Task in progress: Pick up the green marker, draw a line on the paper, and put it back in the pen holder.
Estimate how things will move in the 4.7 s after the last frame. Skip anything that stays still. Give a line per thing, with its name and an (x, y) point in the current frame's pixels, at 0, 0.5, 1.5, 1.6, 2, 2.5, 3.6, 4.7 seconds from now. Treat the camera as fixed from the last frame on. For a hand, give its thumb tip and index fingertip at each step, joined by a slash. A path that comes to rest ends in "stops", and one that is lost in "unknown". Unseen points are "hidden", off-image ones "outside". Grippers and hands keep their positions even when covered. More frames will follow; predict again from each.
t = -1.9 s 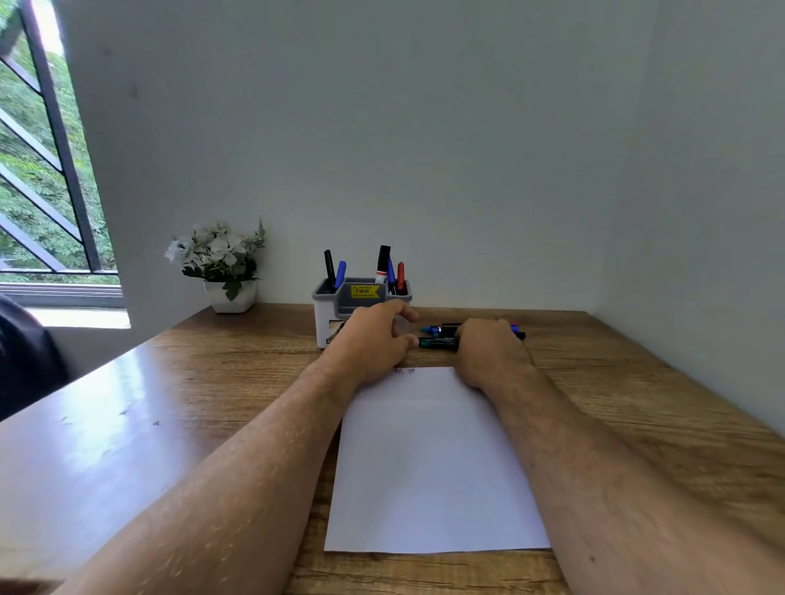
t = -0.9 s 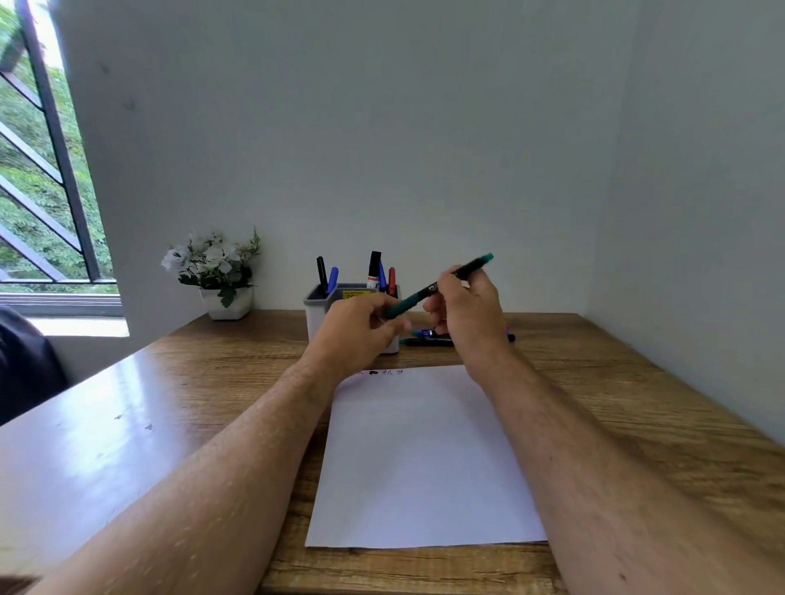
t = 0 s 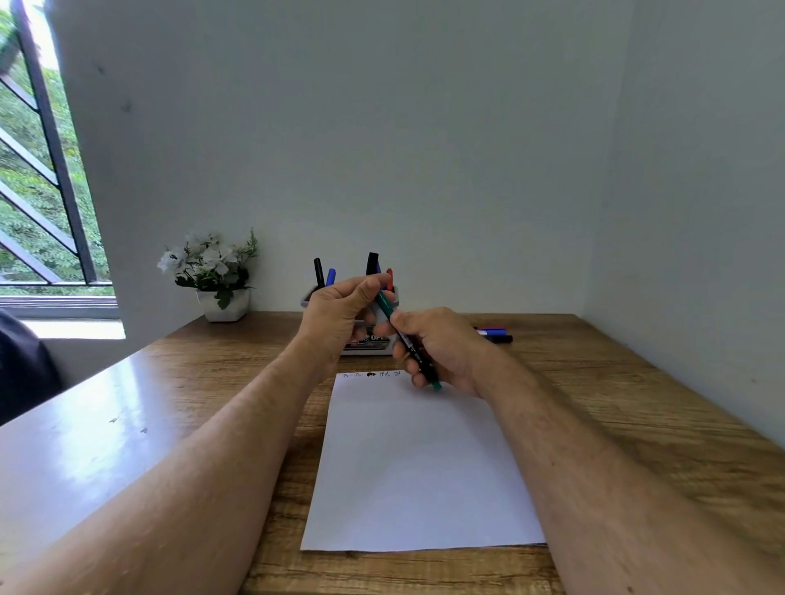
green marker: (408, 341) (407, 316) (435, 309) (425, 307) (454, 338) (453, 342) (447, 344) (447, 312)
green marker cap: hidden hidden (360, 319) (363, 325) (371, 351) (370, 348) hidden (366, 306)
left hand: (376, 279)/(390, 279) (371, 272)/(389, 273) (359, 296)/(368, 307) (365, 304)/(371, 318) (379, 321)/(384, 348) (379, 320)/(388, 355) (377, 326)/(389, 361) (353, 297)/(373, 289)
right hand: (393, 313)/(378, 335) (399, 292)/(388, 326) (438, 298)/(405, 283) (427, 313)/(403, 300) (430, 318)/(420, 346) (420, 348)/(423, 358) (416, 350)/(423, 359) (437, 303)/(436, 309)

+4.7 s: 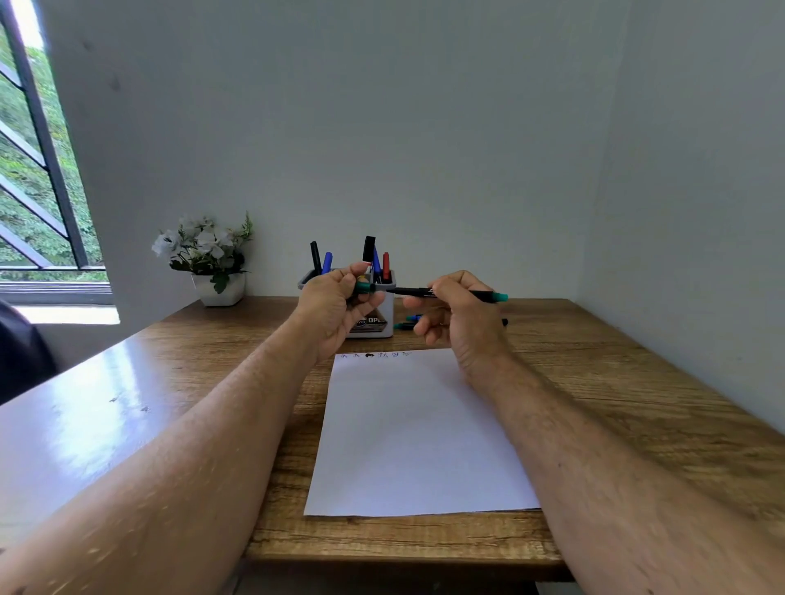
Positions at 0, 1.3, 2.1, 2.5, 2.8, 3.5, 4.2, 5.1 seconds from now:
green marker: (444, 293) (415, 312) (410, 311) (399, 302) (372, 274) (368, 246) (385, 264) (385, 264)
green marker: (406, 326) (406, 326) (406, 326) (406, 326) (406, 326) (406, 326) (406, 326) (426, 326)
left hand: (350, 279)/(370, 272) (353, 262)/(357, 263) (354, 269)/(362, 266) (386, 286)/(377, 256) (362, 259)/(338, 226) (368, 244)/(356, 201) (392, 306)/(398, 302) (396, 312)/(401, 310)
right hand: (434, 284)/(433, 290) (400, 308)/(407, 305) (395, 302)/(403, 309) (402, 299)/(405, 309) (414, 289)/(415, 312) (401, 291)/(405, 329) (430, 323)/(433, 338) (441, 331)/(439, 326)

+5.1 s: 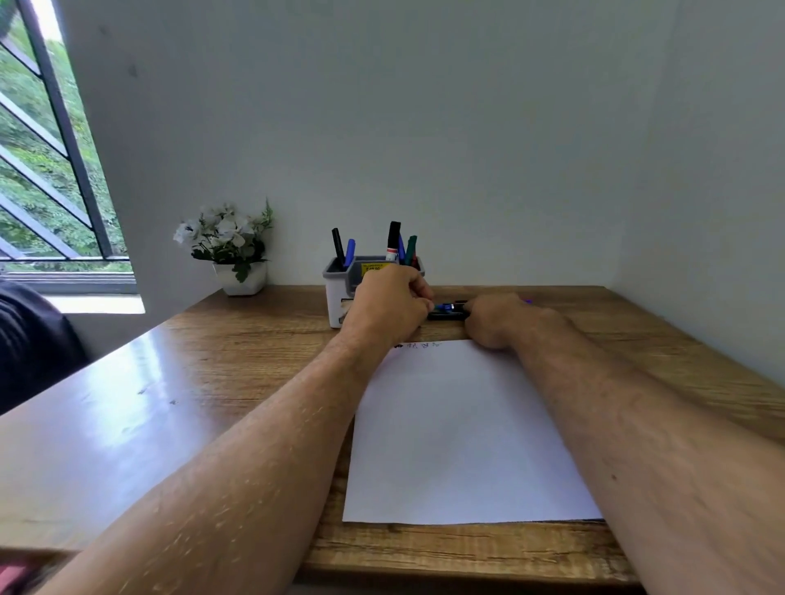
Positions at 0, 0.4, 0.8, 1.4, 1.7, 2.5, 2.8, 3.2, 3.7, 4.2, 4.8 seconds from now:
green marker: (459, 317) (468, 327) (467, 276) (466, 269) (465, 280) (465, 311) (470, 304) (493, 300) (511, 302) (502, 314) (497, 316)
green marker cap: hidden hidden hidden hidden hidden hidden hidden (381, 264) (406, 309) (412, 325) (412, 326)
left hand: (426, 301)/(431, 299) (422, 297)/(424, 297) (417, 284)/(418, 283) (406, 260)/(408, 259) (397, 268)/(401, 250) (407, 263)/(409, 245) (417, 262)/(429, 257) (370, 248)/(391, 244) (435, 326)/(422, 324) (437, 355)/(440, 346) (435, 355)/(440, 345)
right hand: (472, 320)/(468, 316) (484, 315)/(481, 311) (466, 281)/(466, 278) (462, 261)/(450, 261) (469, 268)/(438, 266) (443, 294)/(430, 297) (444, 279)/(432, 312) (473, 275)/(457, 297) (464, 292)/(459, 311) (457, 319)/(468, 329) (455, 322)/(461, 329)

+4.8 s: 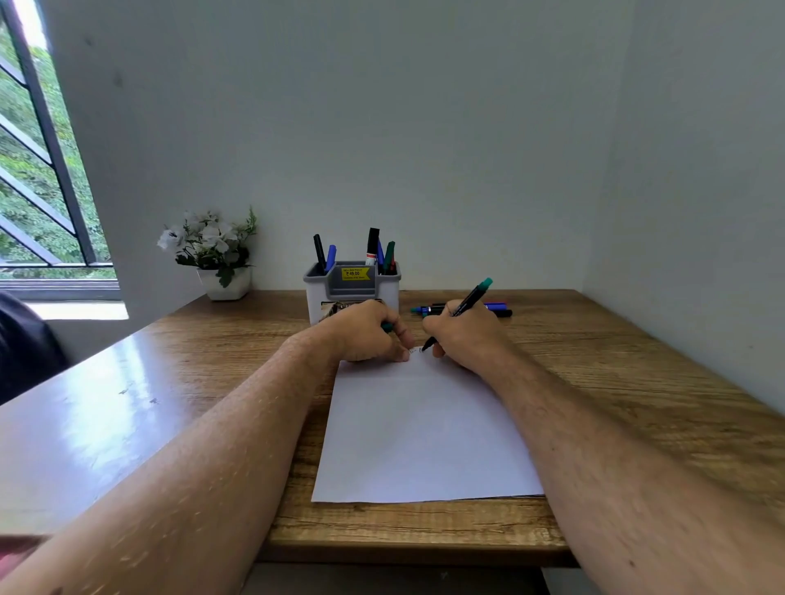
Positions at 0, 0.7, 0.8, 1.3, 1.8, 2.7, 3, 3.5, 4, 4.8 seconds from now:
green marker: (457, 314) (467, 297) (469, 292) (452, 283) (436, 281) (428, 298) (424, 298) (403, 289) (315, 231) (326, 254)
green marker cap: (388, 326) (377, 304) (376, 300) (368, 283) (377, 282) hidden hidden hidden hidden hidden
left hand: (409, 354)/(414, 345) (398, 301)/(399, 315) (375, 285)/(378, 288) (357, 284)/(367, 259) (372, 285)/(380, 260) (379, 266)/(378, 261) (376, 267)/(377, 255) (398, 278)/(378, 246) (314, 224)/(284, 192) (329, 261)/(302, 211)
right hand: (427, 322)/(432, 329) (433, 304)/(439, 309) (434, 300)/(444, 297) (443, 275)/(443, 281) (427, 274)/(427, 278) (412, 284)/(407, 283) (412, 286)/(404, 284) (410, 283)/(397, 289) (400, 299)/(395, 304) (388, 310)/(389, 325)

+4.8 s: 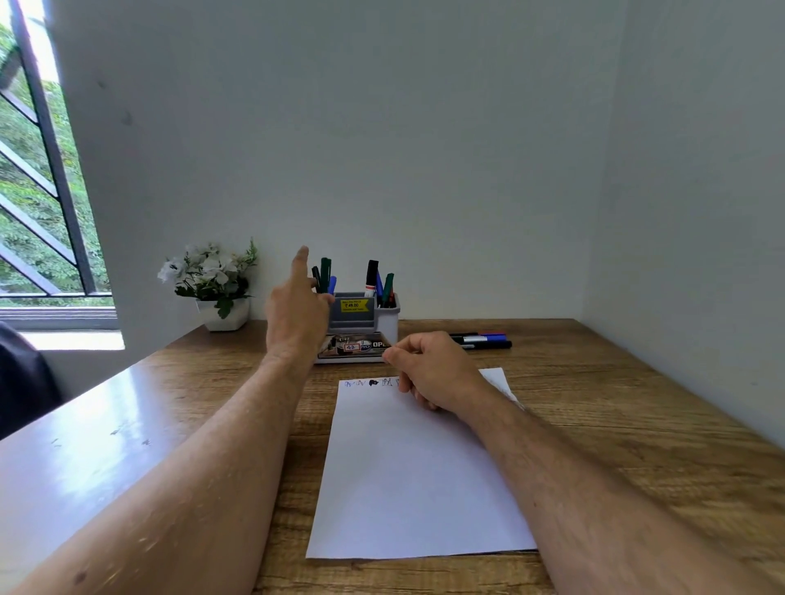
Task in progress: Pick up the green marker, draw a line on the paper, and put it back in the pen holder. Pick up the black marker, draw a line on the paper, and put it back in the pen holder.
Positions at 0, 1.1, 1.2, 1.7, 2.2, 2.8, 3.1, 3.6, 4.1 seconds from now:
black marker with teal end: (481, 345) (481, 345) (481, 345) (493, 351) (431, 375) (422, 381) (422, 381) (429, 320) (444, 308)
blue marker: (473, 339) (473, 339) (473, 339) (488, 344) (435, 365) (425, 374) (425, 377) (427, 384) (427, 384)
left hand: (328, 294)/(302, 245) (446, 338)/(453, 313) (456, 335)/(456, 317) (442, 363)/(437, 360) (421, 357)/(440, 346) (399, 369)/(402, 363) (401, 374)/(409, 368) (390, 338)/(413, 322) (391, 300)/(404, 291)
right hand: (387, 345)/(388, 359) (434, 372)/(438, 367) (432, 374)/(435, 367) (434, 375)/(442, 369) (451, 371)/(442, 353) (454, 366)/(431, 361) (447, 365)/(428, 360) (433, 315)/(426, 309) (439, 298)/(448, 301)

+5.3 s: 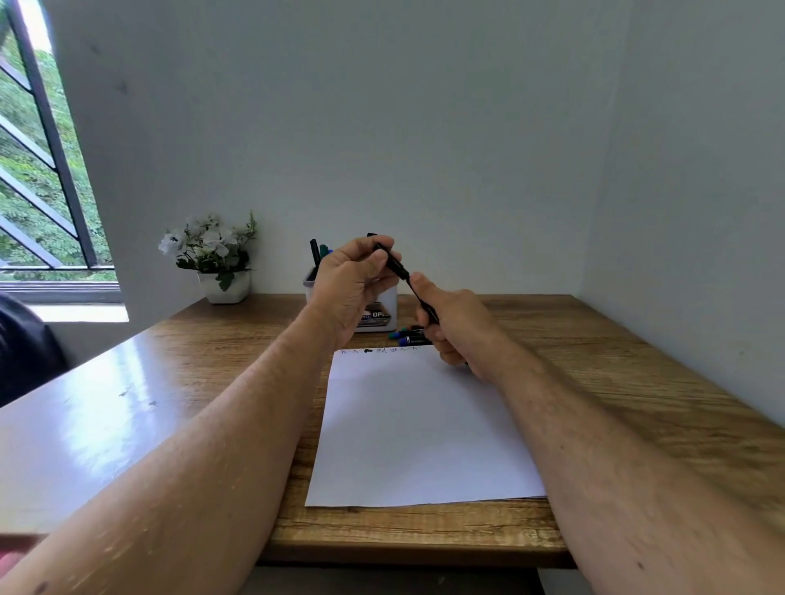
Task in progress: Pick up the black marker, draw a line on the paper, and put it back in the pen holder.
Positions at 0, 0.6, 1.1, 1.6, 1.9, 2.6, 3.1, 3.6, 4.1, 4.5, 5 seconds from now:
black marker with teal end: (427, 308) (453, 333) (459, 314) (460, 316) (459, 317) (458, 318) (456, 319) (460, 314) (467, 290) (456, 288) (456, 286)
black marker cap: (392, 263) (394, 315) (391, 334) (394, 331) (395, 331) (394, 330) (394, 330) (393, 331) (387, 301) (383, 277) (384, 274)
left hand: (382, 258)/(393, 246) (405, 288)/(408, 322) (419, 367)/(400, 360) (412, 361)/(415, 353) (411, 361)/(415, 354) (411, 359)/(416, 352) (411, 360)/(416, 353) (412, 357)/(417, 353) (389, 268)/(388, 294) (364, 263)/(388, 267) (364, 270)/(390, 268)
right hand: (415, 273)/(418, 321) (455, 309)/(426, 298) (437, 305)/(428, 318) (427, 328)/(436, 335) (426, 325)/(438, 333) (426, 326)/(437, 328) (424, 326)/(434, 332) (430, 320)/(441, 328) (440, 285)/(442, 287) (449, 281)/(445, 284) (451, 279)/(442, 280)

